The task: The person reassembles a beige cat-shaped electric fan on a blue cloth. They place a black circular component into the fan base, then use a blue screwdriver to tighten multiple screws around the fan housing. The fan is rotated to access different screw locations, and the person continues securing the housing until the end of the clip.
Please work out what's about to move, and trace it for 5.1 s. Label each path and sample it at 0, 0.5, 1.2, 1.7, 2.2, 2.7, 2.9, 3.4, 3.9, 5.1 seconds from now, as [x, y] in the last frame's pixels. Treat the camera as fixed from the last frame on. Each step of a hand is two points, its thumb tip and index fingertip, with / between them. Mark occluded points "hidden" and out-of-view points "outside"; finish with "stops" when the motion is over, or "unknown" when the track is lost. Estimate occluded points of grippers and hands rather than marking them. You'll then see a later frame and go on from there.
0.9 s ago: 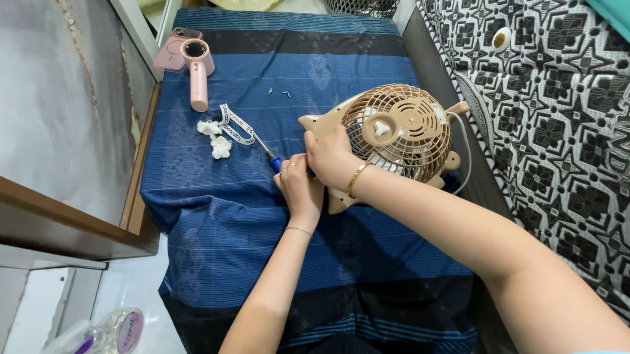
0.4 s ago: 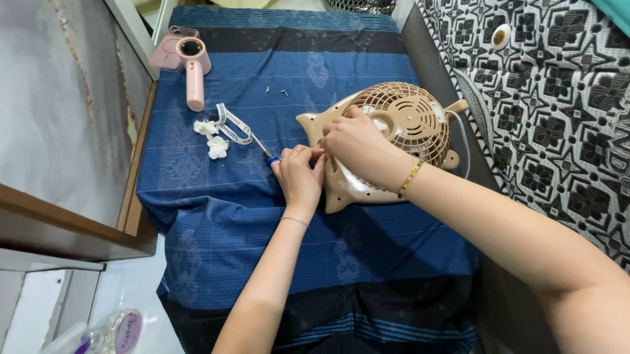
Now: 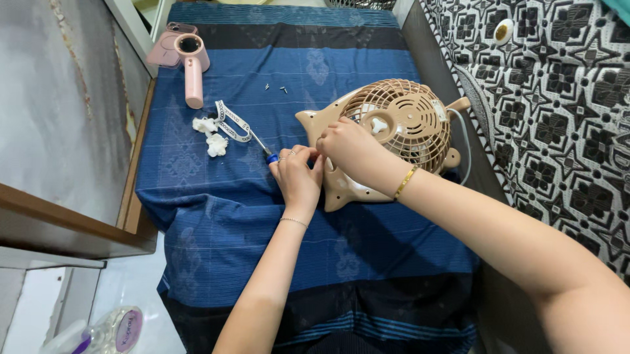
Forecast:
left hand: [325, 155]/[319, 156] [325, 155]/[321, 156] [324, 152]/[321, 150] [324, 154]/[322, 151] [318, 164]/[319, 152] [325, 161]/[324, 157] [319, 159]/[319, 152] [335, 188]/[314, 158] [338, 188]/[319, 158] [337, 180]/[323, 161]
right hand: [333, 155]/[327, 153] [323, 147]/[324, 148] [320, 139]/[320, 136] [334, 151]/[330, 147] [328, 162]/[328, 153] [330, 154]/[330, 148] [333, 184]/[331, 150] [330, 161]/[331, 152] [331, 162]/[334, 155] [329, 151]/[323, 136]

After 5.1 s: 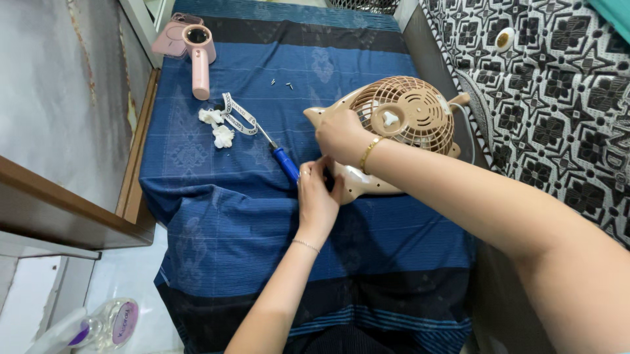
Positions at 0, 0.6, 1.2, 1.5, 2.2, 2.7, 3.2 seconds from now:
left hand: [341, 176]/[327, 157] [332, 160]/[322, 139] [332, 163]/[322, 141] [333, 162]/[319, 142] [325, 151]/[328, 146] [334, 150]/[330, 153] [334, 147]/[329, 150]
right hand: [332, 149]/[327, 133] [334, 154]/[336, 146] [336, 155]/[336, 146] [337, 154]/[337, 147] [329, 148]/[322, 124] [342, 149]/[338, 144] [341, 145]/[334, 142]

